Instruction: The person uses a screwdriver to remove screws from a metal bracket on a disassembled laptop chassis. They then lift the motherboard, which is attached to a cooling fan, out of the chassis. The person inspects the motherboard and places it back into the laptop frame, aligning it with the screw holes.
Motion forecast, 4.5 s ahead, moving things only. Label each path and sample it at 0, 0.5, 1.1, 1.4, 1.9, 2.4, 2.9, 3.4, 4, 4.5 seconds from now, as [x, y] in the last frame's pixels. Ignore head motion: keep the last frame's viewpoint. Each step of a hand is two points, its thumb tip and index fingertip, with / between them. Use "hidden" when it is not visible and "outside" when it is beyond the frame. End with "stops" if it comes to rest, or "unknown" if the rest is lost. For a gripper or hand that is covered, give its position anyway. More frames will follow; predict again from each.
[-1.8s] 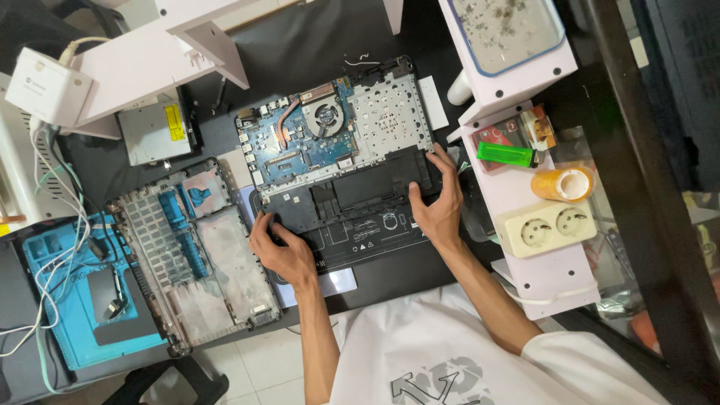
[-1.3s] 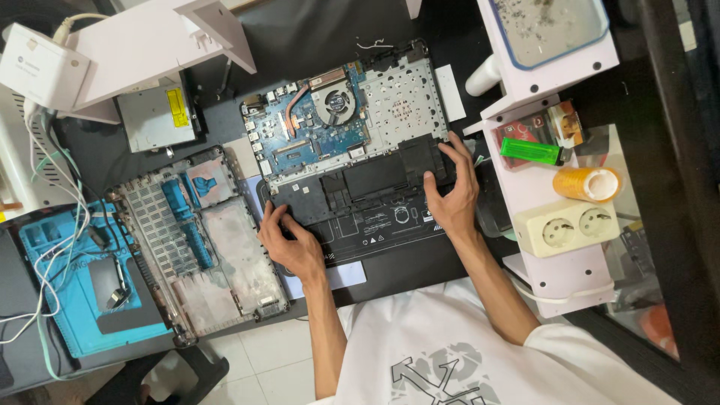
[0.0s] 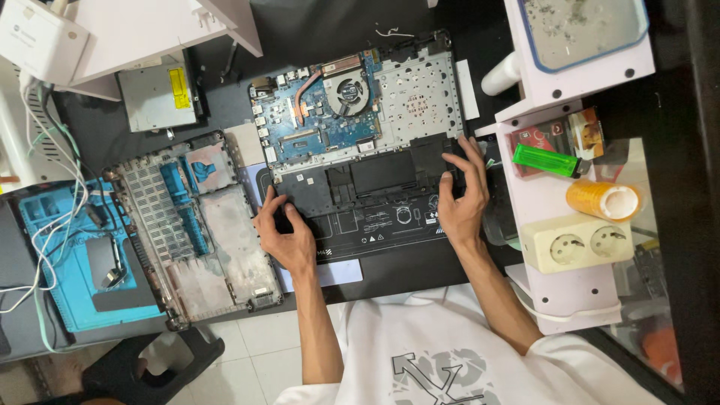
left hand: [289, 207]/[283, 197] [327, 167]/[317, 146] [363, 164]/[355, 136] [363, 164]/[358, 138] [362, 165]/[362, 144] [361, 164]/[360, 142] [362, 164]/[360, 137] [361, 163]/[360, 138] [361, 164]/[361, 139] [358, 163]/[356, 151]
right hand: [448, 173]/[448, 156] [378, 155]/[376, 132] stops

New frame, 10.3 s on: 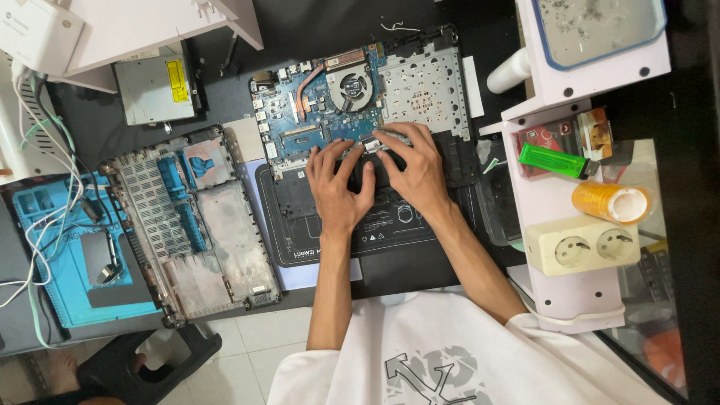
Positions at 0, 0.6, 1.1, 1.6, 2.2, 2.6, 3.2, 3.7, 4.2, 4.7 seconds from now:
left hand: [368, 164]/[361, 148] [367, 163]/[361, 148] [367, 163]/[359, 146] [367, 163]/[361, 148] [367, 163]/[360, 147] [370, 165]/[359, 142] [367, 165]/[360, 147] [371, 165]/[363, 143] [369, 168]/[358, 147] [293, 170]/[275, 149]

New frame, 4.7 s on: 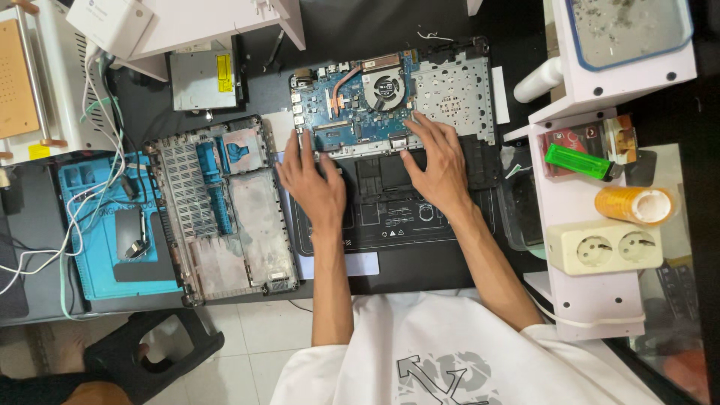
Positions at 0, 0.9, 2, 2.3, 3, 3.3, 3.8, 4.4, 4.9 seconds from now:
left hand: [325, 155]/[310, 133] [315, 157]/[302, 138] [315, 152]/[303, 135] [317, 152]/[303, 134] [321, 153]/[302, 134] [323, 151]/[302, 132] [321, 152]/[305, 132] [296, 166]/[297, 141] [305, 162]/[303, 144]

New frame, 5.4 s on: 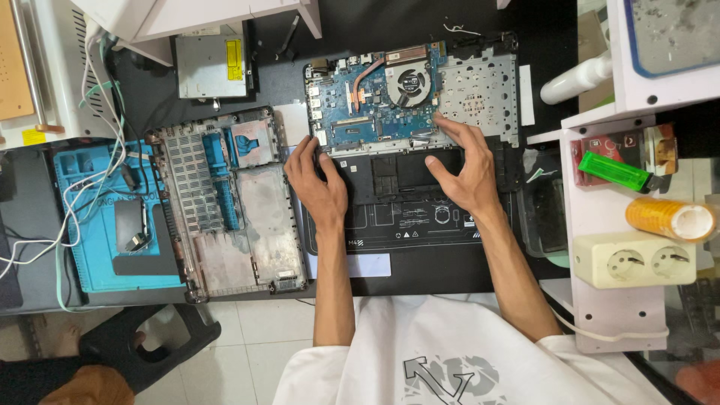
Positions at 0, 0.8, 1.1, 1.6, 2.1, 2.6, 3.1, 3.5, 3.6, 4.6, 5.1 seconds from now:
left hand: [323, 156]/[316, 141] [326, 154]/[312, 138] [327, 152]/[313, 138] [331, 151]/[311, 134] [334, 153]/[312, 134] [334, 151]/[312, 132] [331, 149]/[312, 128] [329, 146]/[313, 128] [328, 146]/[310, 131] [305, 160]/[299, 128] [319, 124]/[308, 108]
right hand: [430, 160]/[438, 120] [426, 164]/[433, 122] [427, 163]/[433, 121] [428, 162]/[434, 121] [430, 161]/[435, 120] [430, 160]/[435, 119] [438, 149]/[443, 115] [440, 150]/[440, 119] [440, 149]/[440, 117] [435, 145]/[442, 111] [443, 103]/[456, 67]

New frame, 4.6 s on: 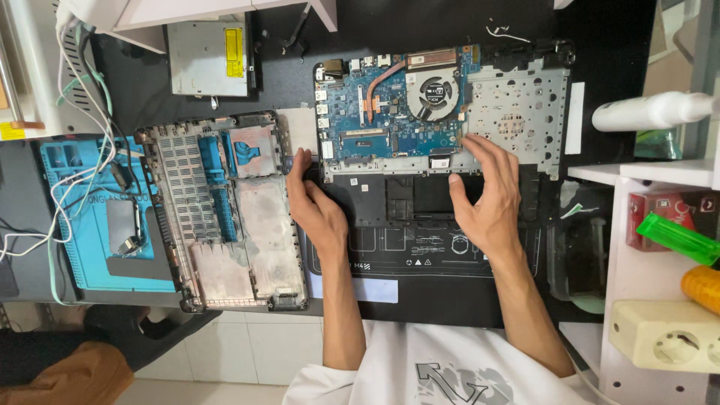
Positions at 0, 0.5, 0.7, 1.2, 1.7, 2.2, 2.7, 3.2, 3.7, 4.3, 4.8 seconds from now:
left hand: [306, 185]/[299, 149] [321, 148]/[309, 128] [323, 129]/[310, 121] [329, 121]/[307, 112] [326, 123]/[309, 118] [323, 122]/[313, 115] [312, 106]/[307, 101] [312, 108]/[306, 99] [326, 118]/[311, 92] [428, 154]/[435, 136] [428, 158]/[435, 145]
right hand: [455, 176]/[466, 139] [467, 129]/[486, 87] [469, 109]/[481, 75] [465, 99]/[481, 63] [467, 95]/[480, 66] [472, 89]/[484, 62] [467, 94]/[477, 54] [466, 96]/[473, 54] [464, 102]/[469, 61] [450, 164]/[449, 145] [453, 164]/[456, 152]

